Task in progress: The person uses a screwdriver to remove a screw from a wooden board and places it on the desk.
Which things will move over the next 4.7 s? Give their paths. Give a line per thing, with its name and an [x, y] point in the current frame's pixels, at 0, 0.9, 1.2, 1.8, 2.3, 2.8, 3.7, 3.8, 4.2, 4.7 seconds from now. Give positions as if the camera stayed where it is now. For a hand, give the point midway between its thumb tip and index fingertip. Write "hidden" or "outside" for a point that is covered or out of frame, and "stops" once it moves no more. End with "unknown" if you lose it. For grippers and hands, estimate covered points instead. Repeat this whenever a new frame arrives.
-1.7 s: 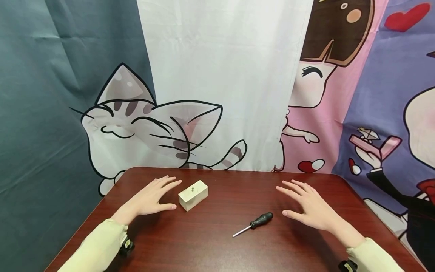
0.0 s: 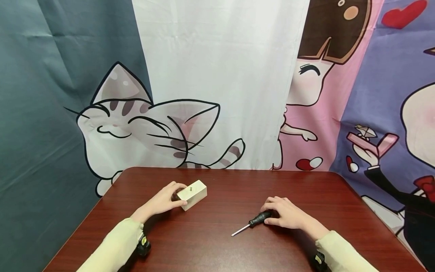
light wooden block: [192, 195] [197, 198] [202, 199] [207, 202] [215, 206] [222, 210] [232, 217] stops
black-handled screwdriver: [252, 224] [254, 218] [254, 214] [253, 208] [258, 204] [257, 195] [245, 187] [244, 187] [243, 189] [242, 191]
small metal screw: [191, 189] [195, 192] [200, 194] [206, 196] [214, 200] [221, 204] [232, 211] stops
left hand: [186, 197] [187, 199] [192, 201] [198, 202] [205, 206] [212, 209] [222, 215] stops
right hand: [261, 220] [265, 213] [263, 209] [261, 202] [261, 194] [260, 182] [251, 172] [250, 173] [248, 176] [244, 177]

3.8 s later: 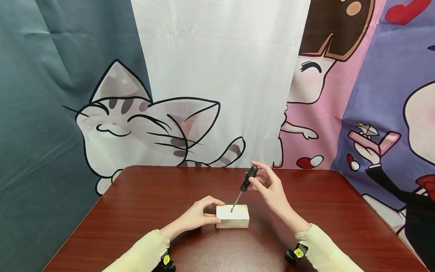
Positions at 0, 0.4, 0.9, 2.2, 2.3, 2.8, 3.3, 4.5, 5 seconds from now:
right hand: [250, 172] [249, 175] [244, 176] stops

